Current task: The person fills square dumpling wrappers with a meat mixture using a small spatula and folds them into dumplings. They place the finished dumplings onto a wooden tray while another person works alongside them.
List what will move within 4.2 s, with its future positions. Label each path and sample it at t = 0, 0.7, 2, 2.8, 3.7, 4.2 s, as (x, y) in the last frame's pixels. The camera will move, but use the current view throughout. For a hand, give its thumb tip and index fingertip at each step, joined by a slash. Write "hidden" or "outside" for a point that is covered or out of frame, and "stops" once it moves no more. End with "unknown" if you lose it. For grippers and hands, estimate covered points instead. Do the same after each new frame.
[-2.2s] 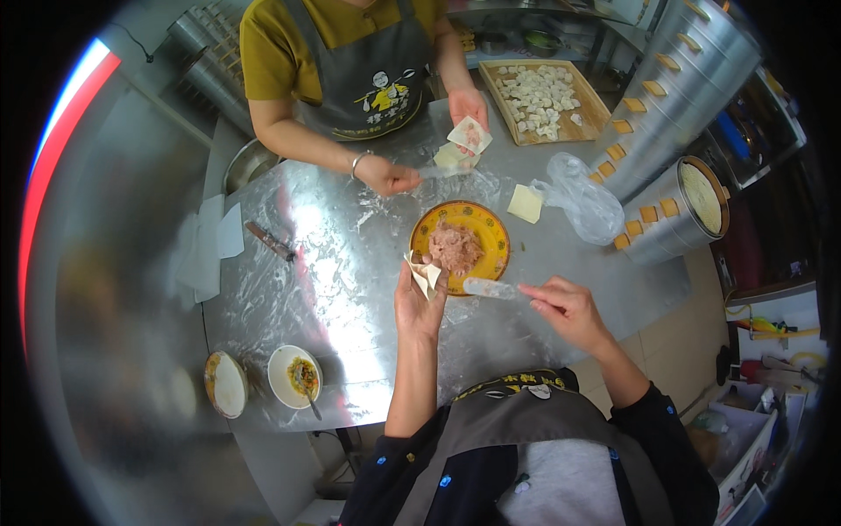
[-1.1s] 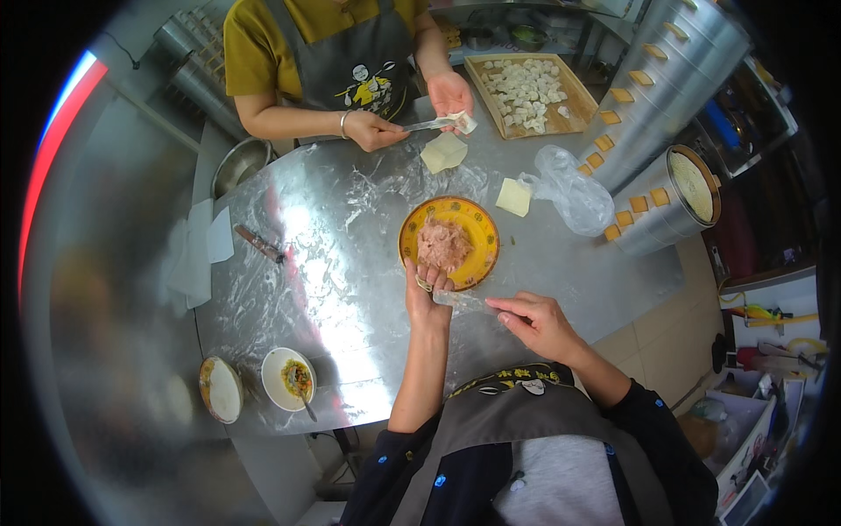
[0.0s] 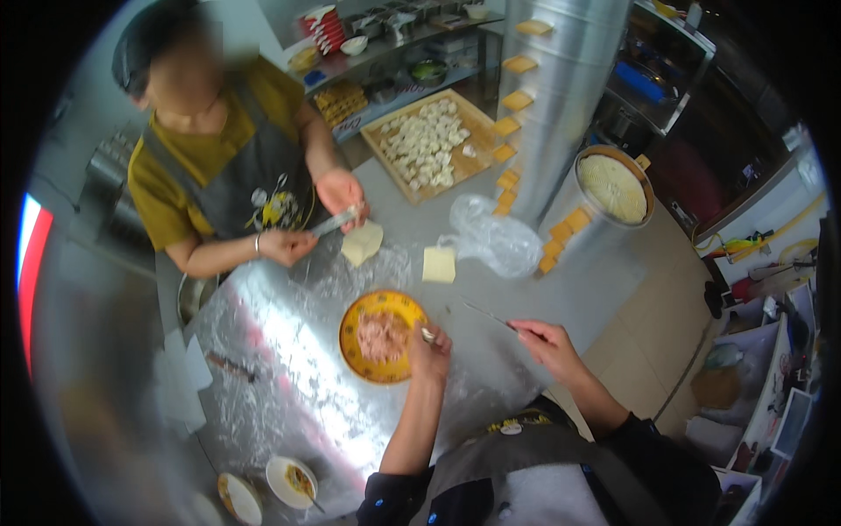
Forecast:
small metal spatula: (491, 316) (538, 290) (532, 290) (517, 335) (417, 372) (390, 352)
filled dumpling wrapper: (428, 337) (445, 177) hidden hidden hidden hidden
stack of square dumpling wrappers: (439, 264) (439, 264) (424, 270) (472, 382) (435, 420) (449, 405)
square dumpling wrapper: hidden hidden hidden hidden (431, 411) (404, 404)
left hand: (412, 317)/(425, 324) (454, 187)/(437, 176) (417, 264)/(412, 254) (454, 366)/(453, 364) (429, 405)/(432, 393) (393, 404)/(399, 393)
right hand: (522, 337)/(511, 327) (560, 303)/(550, 297) (553, 315)/(543, 306) (530, 362)/(522, 355) (439, 398)/(435, 394) (421, 361)/(401, 348)

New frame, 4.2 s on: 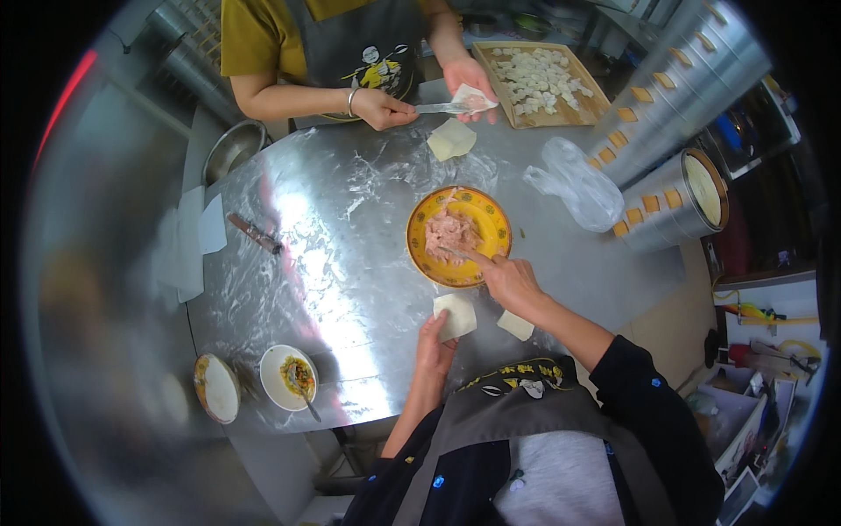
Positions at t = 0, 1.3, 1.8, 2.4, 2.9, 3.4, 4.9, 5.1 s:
small metal spatula: (463, 252) (473, 259) (468, 259) (479, 283) (472, 302) (473, 304) stops
square dumpling wrapper: (455, 316) (446, 312) (443, 315) (451, 296) (450, 293) (436, 306) (441, 293) (442, 286)
left hand: (444, 312)/(451, 302) (434, 310)/(438, 301) (429, 313)/(433, 304) (429, 293)/(440, 279) (432, 290)/(444, 278) (409, 284)/(435, 277) (418, 272)/(435, 269) (422, 267)/(435, 268)
right hand: (493, 272)/(476, 253) (489, 265)/(477, 257) (486, 274)/(469, 256) (510, 295)/(496, 285) (500, 326)/(490, 308) (524, 321)/(504, 307) (516, 327)/(503, 309) (515, 329)/(504, 311)

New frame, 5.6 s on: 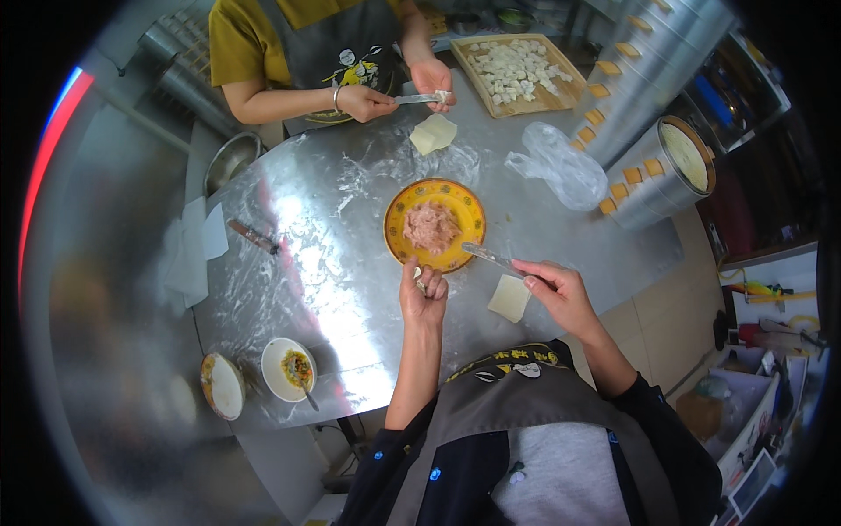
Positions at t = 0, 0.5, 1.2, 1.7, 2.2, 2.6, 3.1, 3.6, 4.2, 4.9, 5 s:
small metal spatula: (491, 256) (519, 244) (551, 228) (591, 224) (589, 243) (526, 275) (517, 278) (468, 243) (458, 249) (448, 255) (450, 249)
square dumpling wrapper: (420, 280) (443, 254) (475, 263) (525, 91) hidden hidden hidden hidden hidden hidden hidden
square dumpling wrapper: hidden hidden hidden hidden hidden hidden (507, 290) (468, 305) (425, 297) stops
left hand: (412, 257)/(417, 267) (417, 246)/(438, 239) (470, 258)/(471, 255) (512, 124)/(505, 122) (501, 298)/(501, 293) (499, 291)/(498, 285) (499, 293)/(495, 286) (464, 295)/(478, 285) (409, 291)/(421, 280) stops
right hand: (528, 284)/(516, 266) (550, 274)/(541, 254) (577, 263)/(570, 243) (607, 256)/(602, 240) (598, 267)/(589, 259) (528, 293)/(531, 289) (517, 289)/(518, 285) (498, 262)/(489, 247) (432, 244)/(427, 238) (471, 262)/(454, 251) (475, 255)/(455, 244)

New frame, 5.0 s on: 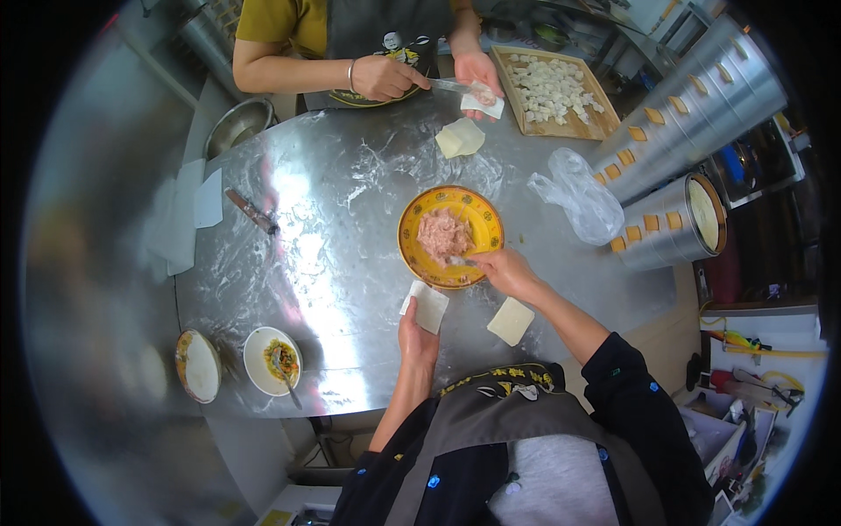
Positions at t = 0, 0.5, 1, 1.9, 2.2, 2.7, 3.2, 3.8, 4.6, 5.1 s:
small metal spatula: (463, 262) (465, 265) (467, 256) (475, 281) (465, 285) (489, 323) (482, 279) (494, 302) (477, 298) (523, 276)
square dumpling wrapper: (424, 306) (424, 305) (424, 304) (442, 277) (443, 275) (444, 321) (451, 278) (427, 282) (420, 259) (406, 278)
left hand: (412, 298)/(424, 286) (413, 297)/(425, 286) (412, 297)/(425, 286) (429, 274)/(443, 261) (433, 273)/(446, 260) (386, 293)/(454, 262) (432, 244)/(450, 265) (408, 249)/(420, 272) (405, 247)/(425, 256) (400, 247)/(411, 275)
right hand: (487, 272)/(468, 257) (485, 277)/(472, 264) (494, 271)/(478, 257) (502, 302)/(490, 288) (486, 318)/(477, 299) (532, 318)/(515, 309) (529, 295)/(507, 281) (541, 318)/(524, 305) (517, 322)/(505, 305) (554, 310)/(544, 291)

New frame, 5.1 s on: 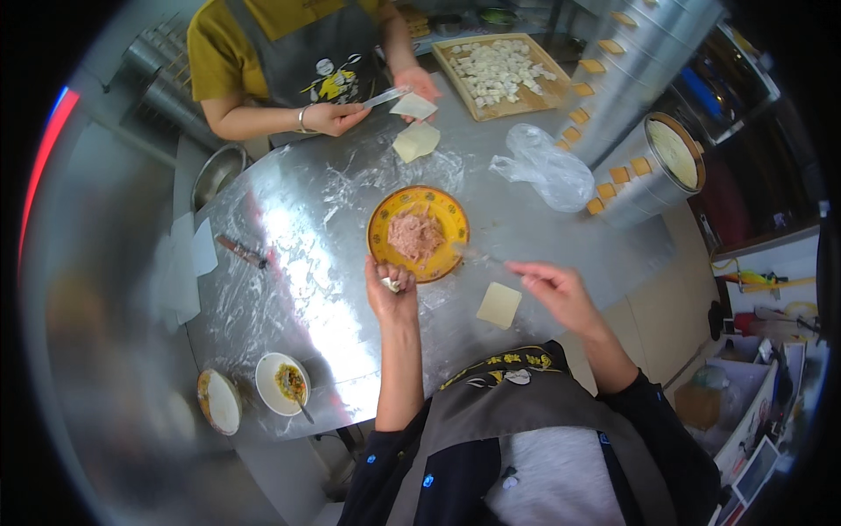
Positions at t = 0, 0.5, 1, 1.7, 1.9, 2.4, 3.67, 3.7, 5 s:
small metal spatula: (484, 258) (589, 245) (582, 251) (484, 268) (459, 273) (459, 240) (439, 252) (439, 251) (445, 265)
square dumpling wrapper: (390, 284) (484, 262) (532, 103) stops
square dumpling wrapper: hidden hidden hidden (485, 299) (462, 312) (423, 299) (409, 305) (409, 305) (394, 309)
left hand: (369, 255)/(384, 280) (477, 232)/(489, 241) (498, 289)/(495, 286) (461, 291)/(474, 296) (428, 288)/(478, 299) (424, 302)/(431, 291) (403, 302)/(410, 290) (403, 303)/(411, 290) (385, 310)/(393, 301)
right hand: (523, 285)/(509, 268) (604, 276)/(599, 261) (592, 273)/(587, 261) (495, 301)/(492, 300) (481, 305)/(480, 306) (492, 259)/(485, 249) (468, 259)/(462, 257) (467, 259)/(461, 258) (468, 264)/(459, 264)

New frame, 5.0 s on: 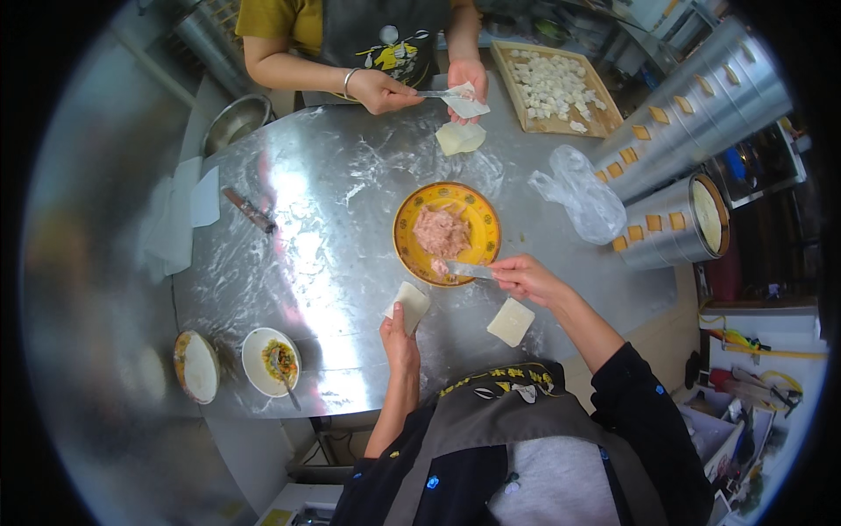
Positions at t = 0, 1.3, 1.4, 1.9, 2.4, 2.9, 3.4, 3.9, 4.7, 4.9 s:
small metal spatula: (470, 271) (455, 262) (466, 265) (476, 281) (468, 292) (465, 270) (472, 286) (491, 279) (491, 303) (501, 281)
square dumpling wrapper: (409, 306) (414, 310) (416, 303) (445, 277) (435, 288) (452, 261) (450, 276) (467, 293) (427, 290) (431, 293)
left hand: (399, 306)/(408, 297) (393, 308)/(405, 298) (396, 302)/(408, 291) (425, 281)/(437, 265) (405, 309)/(421, 272) (445, 260)/(445, 234) (404, 276)/(439, 252) (444, 256)/(470, 263) (404, 260)/(420, 270) (410, 261)/(423, 271)
right hand: (495, 275)/(485, 273) (474, 268)/(467, 257) (487, 271)/(478, 268) (500, 300)/(490, 285) (496, 321)/(484, 294) (487, 303)/(484, 275) (512, 308)/(499, 286) (536, 299)/(518, 282) (535, 321)/(528, 300) (540, 309)/(537, 287)

